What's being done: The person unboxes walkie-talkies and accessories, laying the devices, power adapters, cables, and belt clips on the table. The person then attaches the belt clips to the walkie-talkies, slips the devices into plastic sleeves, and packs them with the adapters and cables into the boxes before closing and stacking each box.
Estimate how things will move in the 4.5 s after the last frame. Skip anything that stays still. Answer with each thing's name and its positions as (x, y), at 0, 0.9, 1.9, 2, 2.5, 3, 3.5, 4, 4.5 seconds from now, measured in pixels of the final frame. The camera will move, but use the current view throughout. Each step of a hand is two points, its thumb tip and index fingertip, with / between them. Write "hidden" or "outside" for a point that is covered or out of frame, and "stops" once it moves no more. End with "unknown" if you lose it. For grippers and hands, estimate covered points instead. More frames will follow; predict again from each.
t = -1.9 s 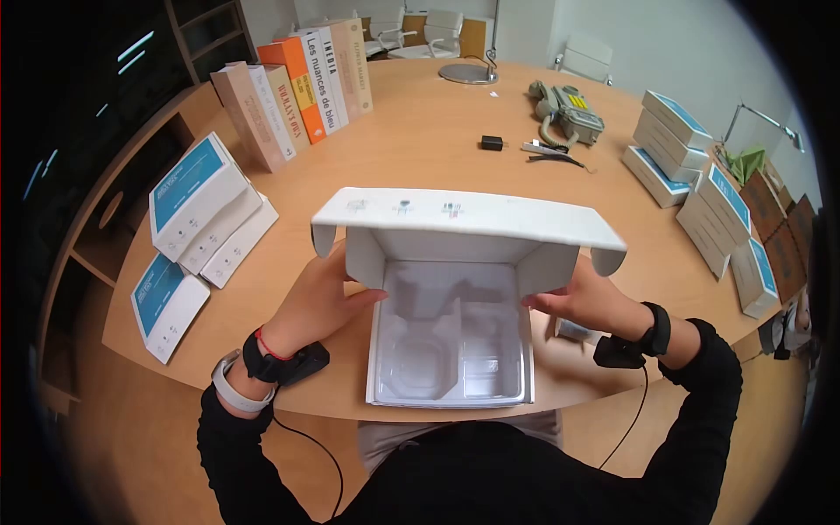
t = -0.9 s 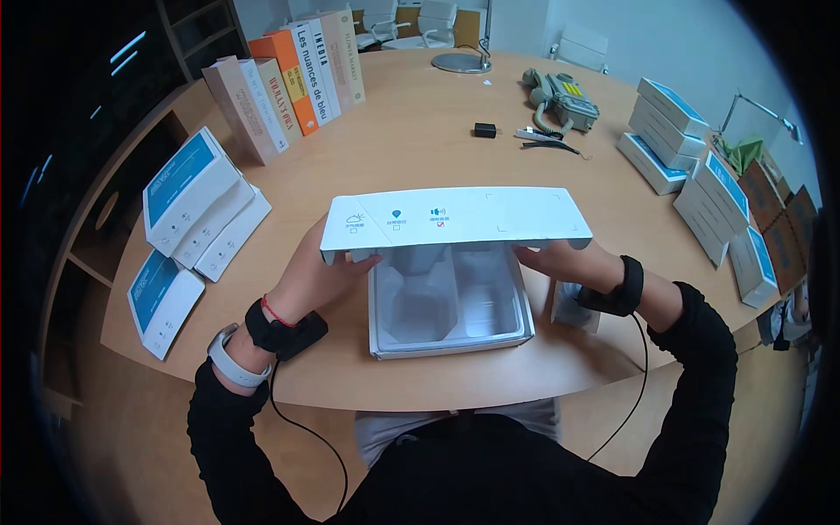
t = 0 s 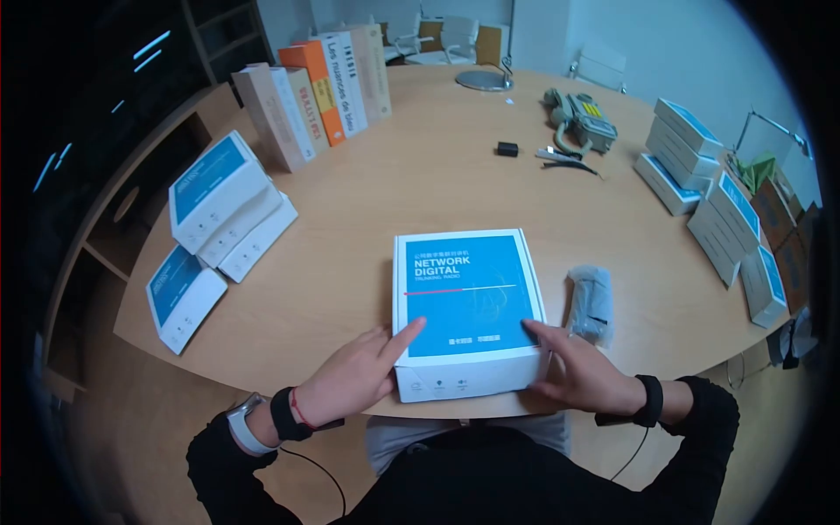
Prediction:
white and blue cardboard box: (466, 310) (442, 209) (441, 195) (441, 195) (441, 202) (454, 208) (597, 202) (688, 270) (680, 263)
left hand: (390, 374)/(414, 316) (398, 183)/(370, 144) (391, 180)/(372, 144) (390, 179)/(374, 143) (384, 188)/(371, 151) (384, 226)/(394, 188) (460, 262)/(495, 210) (425, 251)/(430, 229) (391, 241)/(391, 227)
right hand: (539, 384)/(529, 319) (528, 154)/(529, 155) (506, 159)/(511, 152) (507, 159)/(510, 151) (509, 189)/(498, 142) (520, 215)/(507, 167) (635, 241)/(643, 194) (710, 312)/(708, 281) (703, 315)/(700, 271)

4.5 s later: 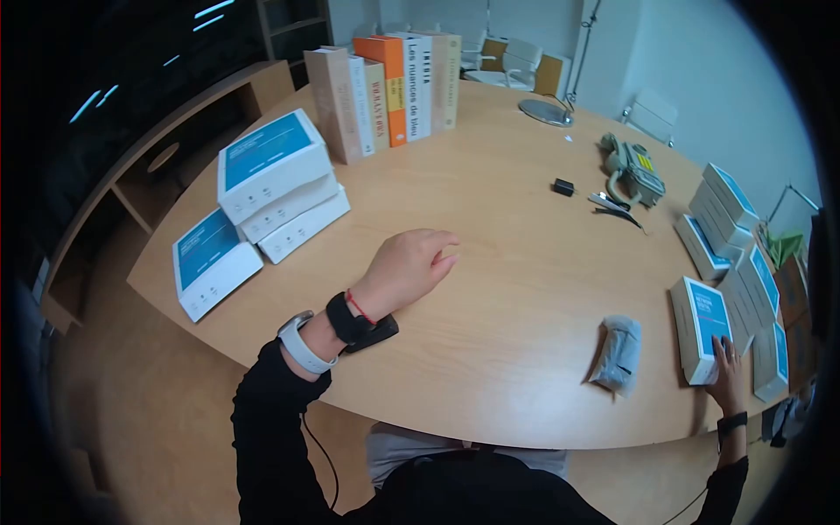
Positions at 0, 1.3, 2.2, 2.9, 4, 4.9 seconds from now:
walkie-talkie in plastic sleeve: (616, 354) (619, 311) (631, 315) stops
white and blue cardboard box: (272, 163) (272, 163) (272, 164) (269, 182) (342, 235) (449, 344)
left hand: (453, 259)/(455, 244) (384, 208)/(382, 194) (279, 201)/(268, 157) (220, 111)/(228, 103) (302, 58)/(311, 34) (388, 139)/(394, 126)
right hand: (713, 381)/(719, 338) (619, 327)/(633, 284) (591, 353)/(594, 313) (514, 338)/(503, 295) (428, 247)/(433, 244) (526, 354)/(539, 336)

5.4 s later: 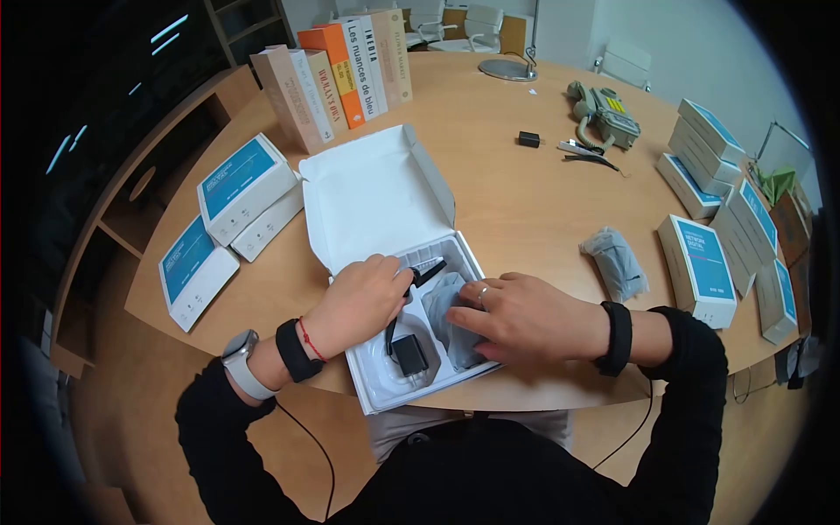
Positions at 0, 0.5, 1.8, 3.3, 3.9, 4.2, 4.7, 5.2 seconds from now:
bundle of black cable, strap and belt clip: (412, 281) (401, 282) (404, 281) (397, 275) (385, 281) (389, 279) (404, 275) (381, 290)
left hand: (399, 304)/(405, 282) (405, 281)/(400, 276) (392, 310)/(395, 276) (400, 283)/(388, 283) (399, 286)/(388, 284) (398, 286)/(388, 281) (392, 306)/(396, 280) (378, 273)/(371, 263)
right hand: (491, 348)/(463, 317) (471, 346)/(450, 311) (467, 329)/(456, 311) (469, 322)/(452, 303) (468, 319)/(442, 300) (469, 319)/(443, 300) (463, 338)/(439, 304) (466, 328)/(446, 301)

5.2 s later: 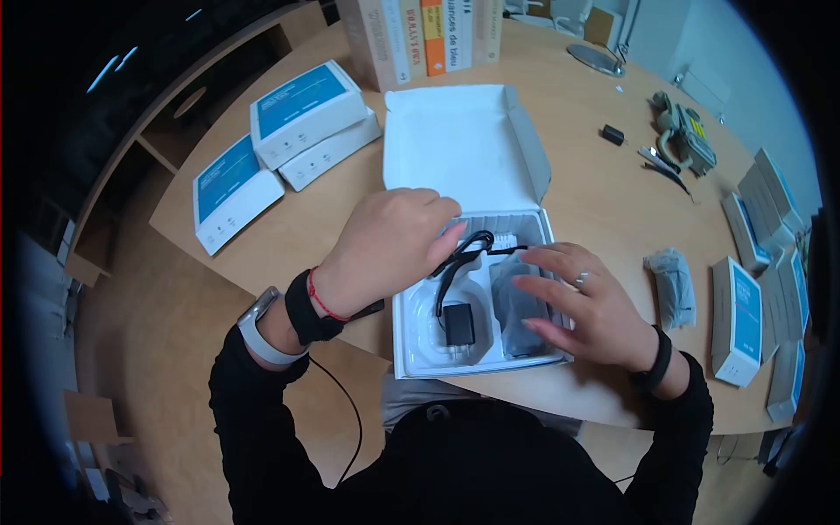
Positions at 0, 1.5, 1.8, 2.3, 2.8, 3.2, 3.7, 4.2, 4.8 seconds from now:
bundle of black cable, strap and belt clip: (466, 253) (466, 253) (466, 253) (477, 251) (495, 245) (490, 241) (483, 238) stops
left hand: (454, 233)/(448, 220) (421, 183)/(422, 174) (435, 204)/(430, 202) (452, 264)/(453, 245) (461, 267)/(462, 248) (457, 270)/(460, 246) (449, 260)/(453, 240) (446, 251)/(451, 229) (452, 249)/(454, 231)
right hand: (538, 318)/(528, 284) (368, 275)/(335, 262) (372, 282)/(343, 267) (530, 295)/(527, 272) (524, 302)/(516, 272) (516, 318)/(514, 270) (532, 347)/(509, 286) (545, 341)/(499, 287) (537, 339)/(498, 282)

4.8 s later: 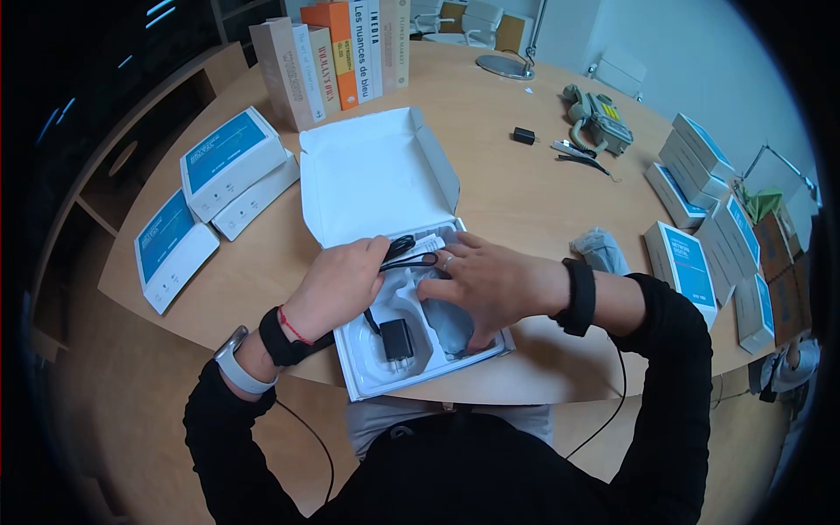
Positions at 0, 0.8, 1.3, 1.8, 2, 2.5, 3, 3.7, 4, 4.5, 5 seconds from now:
walkie-talkie in plastic sleeve: (451, 314) (586, 262) (563, 298) stops
bundle of black cable, strap and belt clip: (398, 252) (396, 247) (483, 241) (478, 242) (469, 239) (467, 249) (489, 260) (587, 166) (573, 158) (578, 168) (584, 168)
black power adapter: (396, 339) (396, 339) (396, 339) (396, 339) (396, 339) (396, 339) (396, 339) (396, 339) (395, 339) (400, 345) (463, 232)
left hand: (378, 272)/(376, 255) (378, 267)/(375, 249) (453, 251)/(454, 234) (481, 260)/(458, 235) (461, 261)/(450, 237) (456, 269)/(459, 238) (474, 270)/(466, 259) (386, 312)/(386, 296) (398, 329)/(381, 307) (400, 364)/(407, 327) (458, 252)/(456, 218)
right hand: (476, 338)/(426, 294) (592, 311)/(570, 243) (552, 264)/(554, 187) (472, 256)/(476, 217) (473, 252)/(480, 222) (471, 274)/(479, 235) (467, 287)/(460, 255) (598, 178)/(599, 169) (586, 167)/(586, 158) (586, 185)/(585, 159) (470, 244)/(465, 216)

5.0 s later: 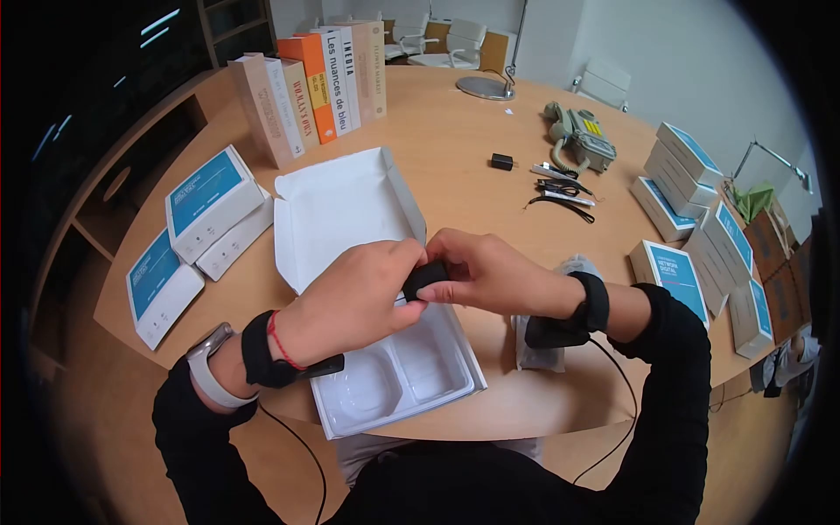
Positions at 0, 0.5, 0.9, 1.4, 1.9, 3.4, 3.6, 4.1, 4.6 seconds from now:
white and blue cardboard box: (390, 349) (390, 349) (390, 349) (390, 349) (386, 343) (387, 368) (379, 354) (382, 358) (387, 377)
black power adapter: (425, 280) (518, 181) (503, 193) (501, 187) (503, 183) (499, 201) stops
left hand: (418, 302)/(416, 267) (360, 310)/(358, 290) (359, 321)/(356, 304) (352, 312)/(345, 305) (281, 237)/(262, 219) (293, 372)/(298, 323) (278, 302)/(279, 286) (306, 333)/(307, 294) (324, 433)/(324, 375)
right hand: (430, 293)/(427, 263) (520, 175)/(519, 172) (497, 183)/(497, 181) (507, 198)/(500, 181) (510, 193)/(502, 176) (471, 366)/(453, 320) (454, 337)/(451, 286) (461, 344)/(452, 295) (479, 448)/(448, 401)

